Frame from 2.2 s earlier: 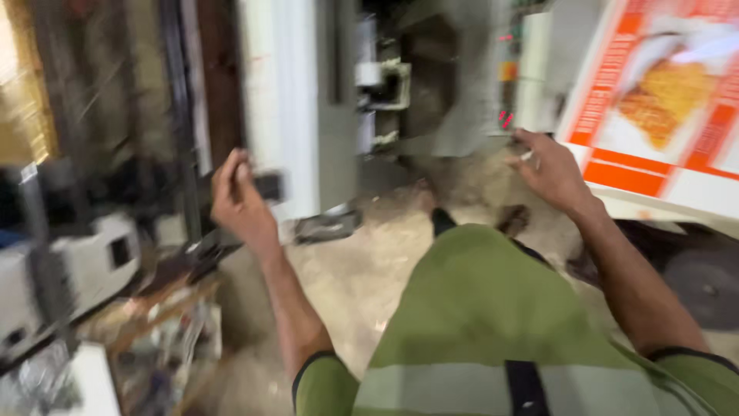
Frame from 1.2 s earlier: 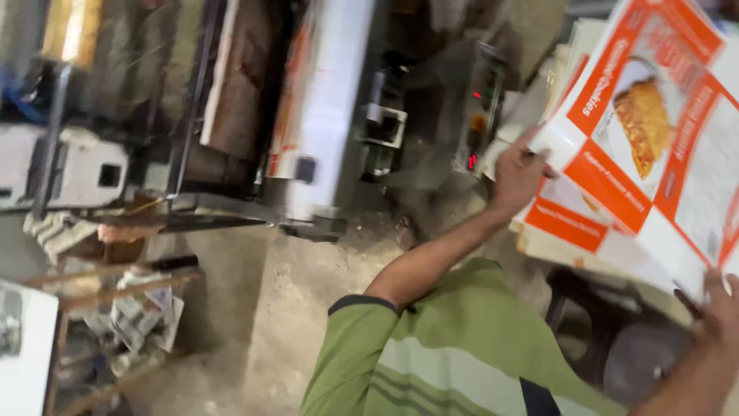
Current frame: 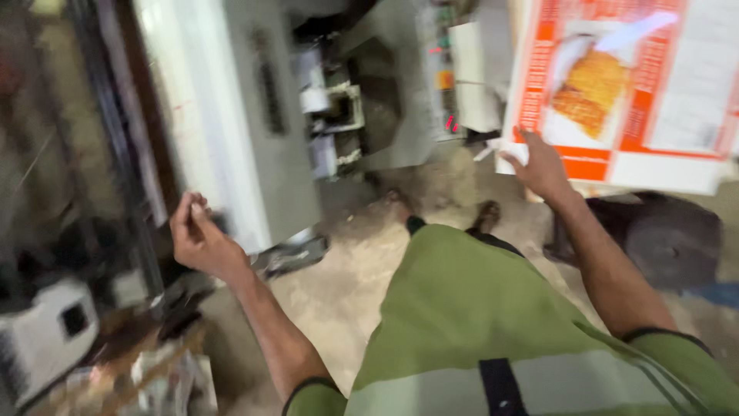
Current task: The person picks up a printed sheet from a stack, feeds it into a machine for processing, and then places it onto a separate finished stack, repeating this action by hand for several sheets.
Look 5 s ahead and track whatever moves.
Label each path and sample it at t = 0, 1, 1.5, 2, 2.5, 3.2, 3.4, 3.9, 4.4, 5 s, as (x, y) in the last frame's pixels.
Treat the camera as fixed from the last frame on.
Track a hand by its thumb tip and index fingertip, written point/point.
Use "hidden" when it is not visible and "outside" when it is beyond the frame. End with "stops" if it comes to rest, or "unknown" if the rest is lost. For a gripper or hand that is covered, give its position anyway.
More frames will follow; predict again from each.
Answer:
orange and white cookie box sheet: (641, 75) (562, 45) (370, 73) (216, 141) (216, 141) (216, 141) hidden hidden hidden hidden
orange and white cookie box sheet: hidden (635, 74) (635, 74) (635, 74) (645, 48) (600, 32) (463, 33) (336, 85) (297, 105) (242, 133)
orange and white cookie box sheet: hidden hidden hidden hidden hidden (563, 143) (563, 143) (563, 143) (563, 143) (641, 19)
left hand: (210, 203)/(210, 195) (402, 126)/(385, 97) (311, 177)/(304, 170) (237, 192)/(225, 185) (435, 147)/(421, 133) (440, 91)/(423, 66) (344, 139)/(332, 124) (288, 188)/(283, 182) (285, 164)/(286, 155) (521, 122)/(504, 114)
right hand: (505, 157)/(521, 131) (626, 150)/(621, 136) (462, 134)/(472, 118) (372, 248)/(346, 238) (637, 114)/(661, 99) (669, 137)/(675, 123) (564, 120)/(579, 97) (414, 145)/(418, 125) (558, 138)/(585, 116) (630, 131)/(653, 122)

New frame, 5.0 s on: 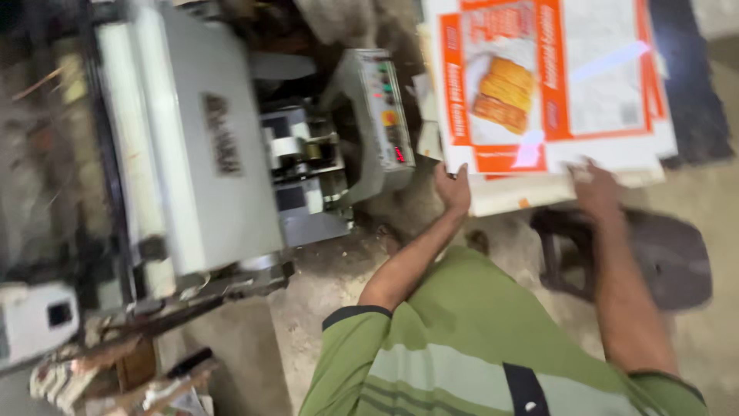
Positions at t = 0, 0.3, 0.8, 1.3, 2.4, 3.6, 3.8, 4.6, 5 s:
orange and white cookie box sheet: (189, 186) (157, 202) hidden hidden hidden hidden hidden hidden hidden
orange and white cookie box sheet: (545, 72) (455, 94) (301, 120) (239, 151) hidden hidden hidden hidden hidden
orange and white cookie box sheet: hidden (440, 176) (440, 176) (440, 176) (504, 101) hidden hidden hidden hidden
orange and white cookie box sheet: hidden hidden hidden hidden (501, 185) (501, 185) (570, 91) (477, 81) (328, 99)
left hand: (465, 164)/(449, 158) (344, 149)/(327, 130) (267, 215)/(260, 206) (215, 224)/(212, 218) (385, 143)/(371, 123) (169, 222)/(168, 213) (325, 174)/(325, 168) (356, 141)/(338, 118) (279, 201)/(272, 190)
right hand: (567, 170)/(591, 160) (555, 180)/(563, 166) (382, 174)/(391, 154) (347, 191)/(354, 171) (599, 178)/(604, 167) (441, 173)/(453, 147) (554, 161)/(588, 147) (562, 176)/(565, 163) (412, 160)/(423, 139)

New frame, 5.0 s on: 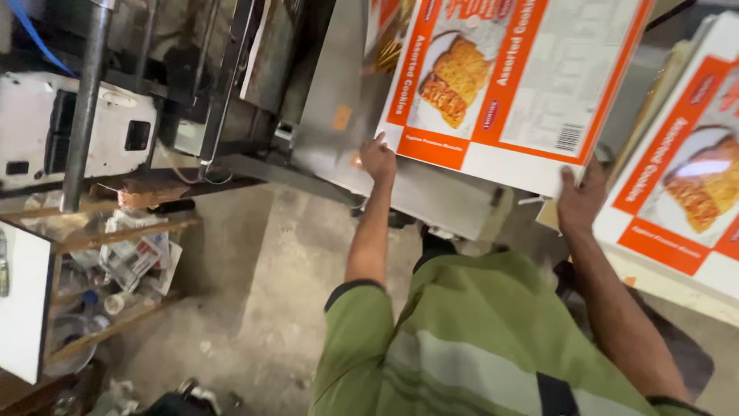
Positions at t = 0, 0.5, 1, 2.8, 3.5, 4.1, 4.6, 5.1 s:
orange and white cookie box sheet: (508, 69) (451, 104) hidden hidden hidden hidden hidden hidden
orange and white cookie box sheet: (687, 179) (687, 179) (713, 194) (454, 58) (454, 58) (454, 58) hidden hidden
orange and white cookie box sheet: hidden hidden hidden outside outside (724, 59) (669, 107) (685, 102)
left hand: (385, 145)/(384, 131) (363, 148)/(361, 152) (489, 161)/(487, 154) (327, 124)/(327, 115) (602, 228)/(590, 205) (555, 210)/(562, 205) (440, 289)/(440, 291) (466, 243)/(464, 245)
right hand: (568, 174)/(591, 160) (514, 189)/(522, 175) (686, 254)/(728, 256) (637, 255)/(605, 249) (662, 259)/(695, 259) outside (610, 177)/(608, 189) (686, 171)/(685, 157)

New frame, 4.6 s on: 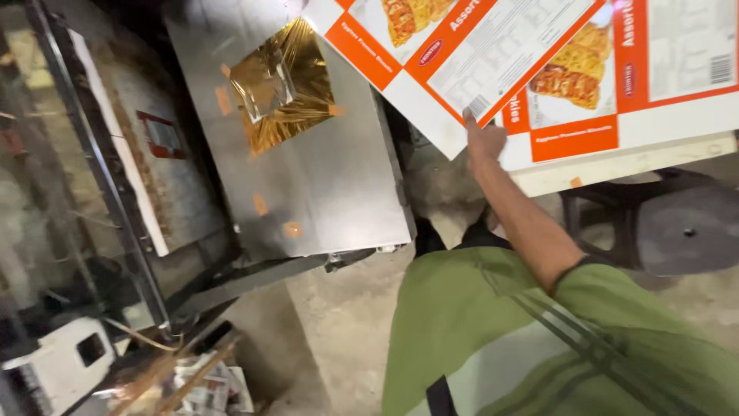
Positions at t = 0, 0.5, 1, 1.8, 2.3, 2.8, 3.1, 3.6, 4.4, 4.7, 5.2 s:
orange and white cookie box sheet: (462, 35) (454, 31) (535, 104) (334, 79) (320, 112) hidden hidden hidden hidden hidden hidden
orange and white cookie box sheet: (624, 69) (624, 69) (624, 69) (624, 69) (624, 69) (624, 69) (625, 57) (549, 39) (321, 106) (261, 133) hidden
orange and white cookie box sheet: hidden hidden hidden hidden hidden hidden hidden (547, 110) (547, 110) (547, 110) (584, 30)
left hand: (374, 301)/(377, 302) (376, 245)/(379, 247) (410, 163)/(403, 154) (286, 178)/(278, 168) (286, 198)/(282, 194) (303, 181)/(301, 172) (480, 148)/(472, 140) (437, 111)/(427, 93) (283, 200)/(276, 193) (234, 215)/(230, 209) (432, 135)/(417, 126)
right hand: (463, 118)/(474, 127) (503, 87)/(499, 72) (601, 181)/(611, 165) (423, 128)/(429, 106) (397, 162)/(403, 148) (579, 121)/(601, 97) (629, 123)/(663, 100) (630, 119)/(660, 106) (401, 147)/(402, 130) (376, 152)/(376, 131) (591, 112)/(626, 97)

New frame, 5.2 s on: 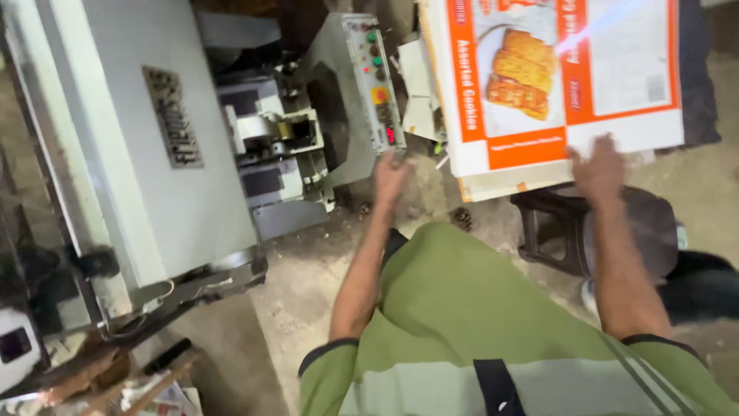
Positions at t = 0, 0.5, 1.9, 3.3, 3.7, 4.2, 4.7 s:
orange and white cookie box sheet: (562, 64) (522, 63) (502, 77) (312, 115) (240, 132) hidden hidden
orange and white cookie box sheet: hidden (606, 118) (606, 118) (606, 118) (606, 118) (529, 66) (489, 56)
left hand: (408, 159)/(393, 149) (397, 125)/(386, 104) (398, 180)/(408, 177) (273, 203)/(266, 192) (219, 217)/(213, 211) (387, 157)/(378, 153) (392, 129)/(378, 103)
right hand: (565, 146)/(600, 133) (598, 157)/(615, 145) (615, 175)/(636, 143) (403, 156)/(413, 134) (360, 174)/(359, 150) (538, 159)/(568, 142) (577, 157)/(590, 147)

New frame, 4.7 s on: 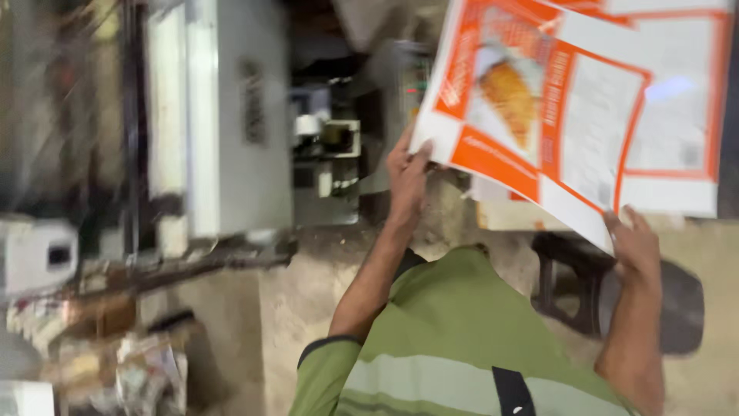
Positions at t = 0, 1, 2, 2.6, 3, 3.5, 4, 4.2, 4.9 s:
orange and white cookie box sheet: (537, 104) (372, 123) hidden (249, 117) hidden hidden hidden hidden hidden
orange and white cookie box sheet: (676, 104) (676, 104) (621, 84) (396, 82) (334, 93) (223, 88) stops
orange and white cookie box sheet: hidden hidden hidden (570, 149) (570, 149) (570, 149) (570, 149) (622, 92) (395, 79)
left hand: (430, 145)/(422, 119) (286, 191)/(283, 181) (491, 179)/(476, 162) (338, 153)/(324, 134) (311, 180)/(305, 171) (227, 177)/(226, 168) (499, 169)/(479, 148) (502, 172)/(487, 154) (337, 159)/(332, 144)
right hand: (605, 213)/(620, 207) (396, 177)/(405, 160) (574, 196)/(601, 191) (532, 150)/(528, 134) (437, 147)/(449, 129) (416, 154)/(421, 131) (598, 190)/(635, 183) (602, 191)/(627, 187) (494, 140)/(502, 125)

